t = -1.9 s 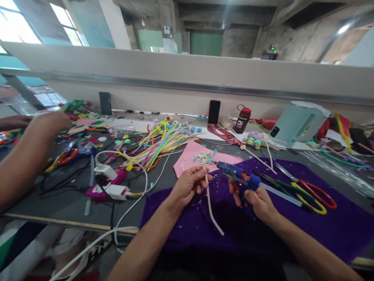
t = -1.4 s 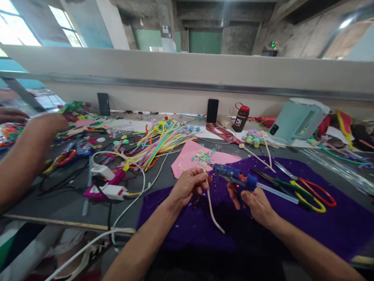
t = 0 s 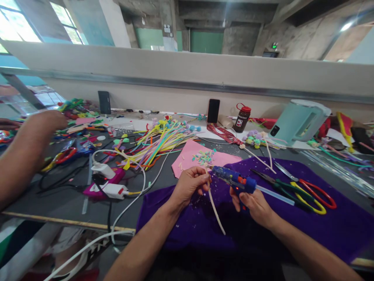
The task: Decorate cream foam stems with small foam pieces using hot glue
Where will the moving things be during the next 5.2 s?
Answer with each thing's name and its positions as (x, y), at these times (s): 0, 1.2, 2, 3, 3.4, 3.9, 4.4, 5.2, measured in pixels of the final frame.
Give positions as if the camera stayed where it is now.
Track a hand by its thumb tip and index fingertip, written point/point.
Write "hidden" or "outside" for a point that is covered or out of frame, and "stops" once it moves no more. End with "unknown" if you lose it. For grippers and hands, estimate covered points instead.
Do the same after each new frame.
cream foam stem: (213, 204) (211, 205) (173, 182) (165, 181) (163, 184) (161, 182) (168, 178) (188, 179)
blue hot glue gun: (236, 182) (235, 183) (229, 178) (228, 181) stops
left hand: (210, 176)/(208, 178) (210, 176)/(207, 177) (177, 158)/(178, 160) (170, 157)/(172, 161) (163, 155)/(165, 156) (163, 155)/(165, 157) (173, 156)/(174, 158) (197, 158)/(197, 162)
right hand: (239, 194)/(234, 206) (237, 196)/(230, 201) (234, 186)/(236, 179) (185, 170)/(188, 171) (196, 167)/(194, 165) (183, 170)/(182, 169) (193, 164)/(189, 163) (201, 162)/(199, 161)

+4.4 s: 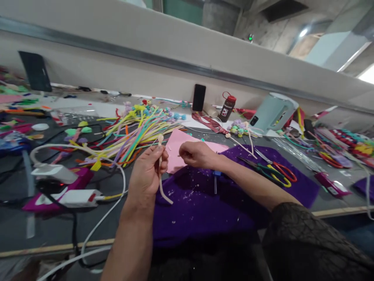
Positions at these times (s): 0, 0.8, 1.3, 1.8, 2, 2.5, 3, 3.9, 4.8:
cream foam stem: (160, 175) (185, 174) (193, 170) (193, 170) (195, 170) (188, 178) (187, 181) (183, 175) (182, 177)
small pale foam piece: hidden (193, 149) (202, 144) (200, 149) (202, 150) (194, 149) (195, 151) (205, 149) (201, 153)
left hand: (164, 149)/(164, 151) (193, 150)/(193, 155) (200, 144)/(197, 150) (198, 146)/(195, 153) (201, 148)/(198, 155) (193, 147)/(193, 154) (193, 148)/(193, 156) (200, 157)/(200, 158) (199, 158)/(199, 160)
right hand: (185, 157)/(180, 156) (198, 154)/(195, 153) (205, 146)/(204, 149) (205, 151)/(201, 151) (206, 152)/(204, 153) (202, 147)/(196, 148) (200, 152)/(198, 152) (212, 147)/(210, 147) (208, 152)/(205, 153)

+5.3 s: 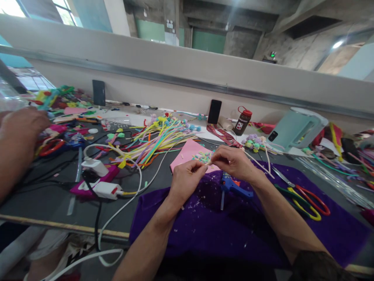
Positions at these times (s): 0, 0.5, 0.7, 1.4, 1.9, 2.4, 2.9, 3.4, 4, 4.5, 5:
cream foam stem: (189, 184) (188, 183) (188, 183) (190, 181) (190, 181) (192, 182) (197, 192) (195, 194) (196, 195) (190, 194) (189, 196)
small pale foam piece: (209, 164) (208, 162) (207, 162) (209, 166) (209, 166) (193, 153) (199, 163) (197, 166) (197, 167) (210, 164) (211, 168)
left hand: (207, 167)/(206, 170) (206, 165)/(205, 171) (205, 164)/(206, 169) (207, 166)/(206, 176) (207, 167)/(207, 177) (195, 157)/(198, 158) (199, 160)/(202, 162) (198, 159)/(198, 163) (199, 160)/(198, 165) (212, 168)/(207, 172) (213, 171)/(209, 175)
right hand: (215, 163)/(213, 163) (220, 156)/(216, 155) (218, 158)/(214, 156) (210, 173)/(204, 160) (210, 170)/(207, 166) (203, 165)/(203, 168) (198, 170)/(201, 173) (196, 174)/(198, 176) (195, 175)/(198, 178) (217, 162)/(214, 161) (217, 166)/(212, 167)

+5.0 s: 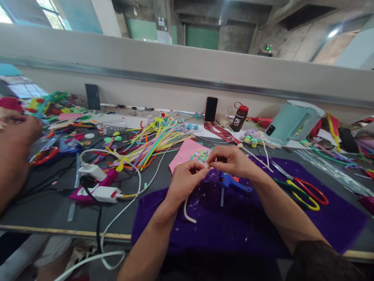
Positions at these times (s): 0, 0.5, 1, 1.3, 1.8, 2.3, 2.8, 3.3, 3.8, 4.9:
cream foam stem: (188, 195) (189, 193) (189, 192) (188, 192) (189, 190) (187, 196) (198, 194) (196, 189) (199, 192) (171, 175)
small pale foam piece: (208, 166) (211, 169) (209, 168) (209, 168) (199, 160) (195, 162) (196, 163) (196, 163) (196, 164) (176, 150)
left hand: (210, 169)/(206, 173) (209, 171)/(208, 176) (209, 171)/(206, 175) (209, 171)/(205, 175) (199, 161)/(199, 163) (197, 160)/(200, 160) (199, 161)/(198, 161) (198, 161)/(199, 161) (196, 160)/(199, 161) (178, 153)/(179, 156)
right hand: (214, 164)/(209, 165) (219, 167)/(212, 169) (217, 166)/(210, 168) (216, 166)/(209, 168) (208, 158)/(208, 162) (194, 171)/(197, 175) (197, 170)/(200, 174) (195, 171)/(195, 175) (196, 172)/(199, 179) (201, 170)/(197, 171)

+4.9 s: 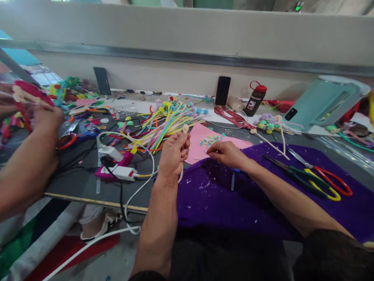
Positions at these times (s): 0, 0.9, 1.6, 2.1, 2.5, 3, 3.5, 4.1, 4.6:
cream foam stem: (182, 158) (186, 159) (204, 165) (205, 165) (205, 166) (206, 166) (205, 155) (204, 161) (206, 170)
small green foam piece: hidden (199, 142) (215, 141) (215, 140) (217, 142) (218, 142) (215, 142) (216, 142) hidden
left hand: (189, 135)/(189, 139) (194, 137)/(196, 140) (214, 142)/(213, 147) (215, 143)/(214, 148) (216, 144)/(215, 150) (216, 145)/(216, 151) (214, 144)/(213, 149) (215, 145)/(213, 145) (213, 145)/(213, 146)
right hand: (212, 153)/(207, 155) (204, 145)/(202, 146) (220, 142)/(218, 142) (219, 143)/(218, 145) (222, 144)/(219, 148) (223, 144)/(222, 151) (220, 147)/(220, 150) (219, 151)/(216, 153) (244, 173)/(245, 163)

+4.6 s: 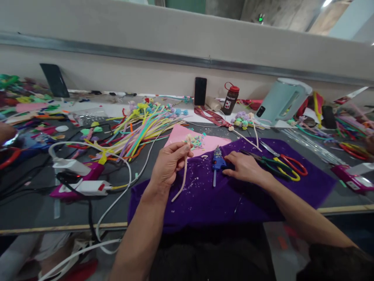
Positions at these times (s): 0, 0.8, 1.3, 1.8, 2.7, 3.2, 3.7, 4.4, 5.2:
cream foam stem: (185, 173) (190, 183) (193, 181) (191, 181) (187, 183) stops
blue hot glue gun: (219, 162) (227, 148) (234, 155) (237, 155) (229, 158) (229, 157) (225, 159) (224, 160) (229, 159)
left hand: (190, 148)/(191, 148) (190, 148)/(190, 153) (195, 150)/(193, 155) (198, 152)/(193, 157) (201, 154)/(194, 159) (201, 155)/(194, 159) (200, 154)/(194, 157) stops
right hand: (224, 171)/(225, 160) (229, 157)/(216, 156) (235, 167)/(222, 163) (243, 169)/(224, 166) (232, 169)/(220, 171) (231, 168)/(222, 176) (228, 169)/(223, 180) (227, 170)/(227, 184) (226, 172)/(225, 168)

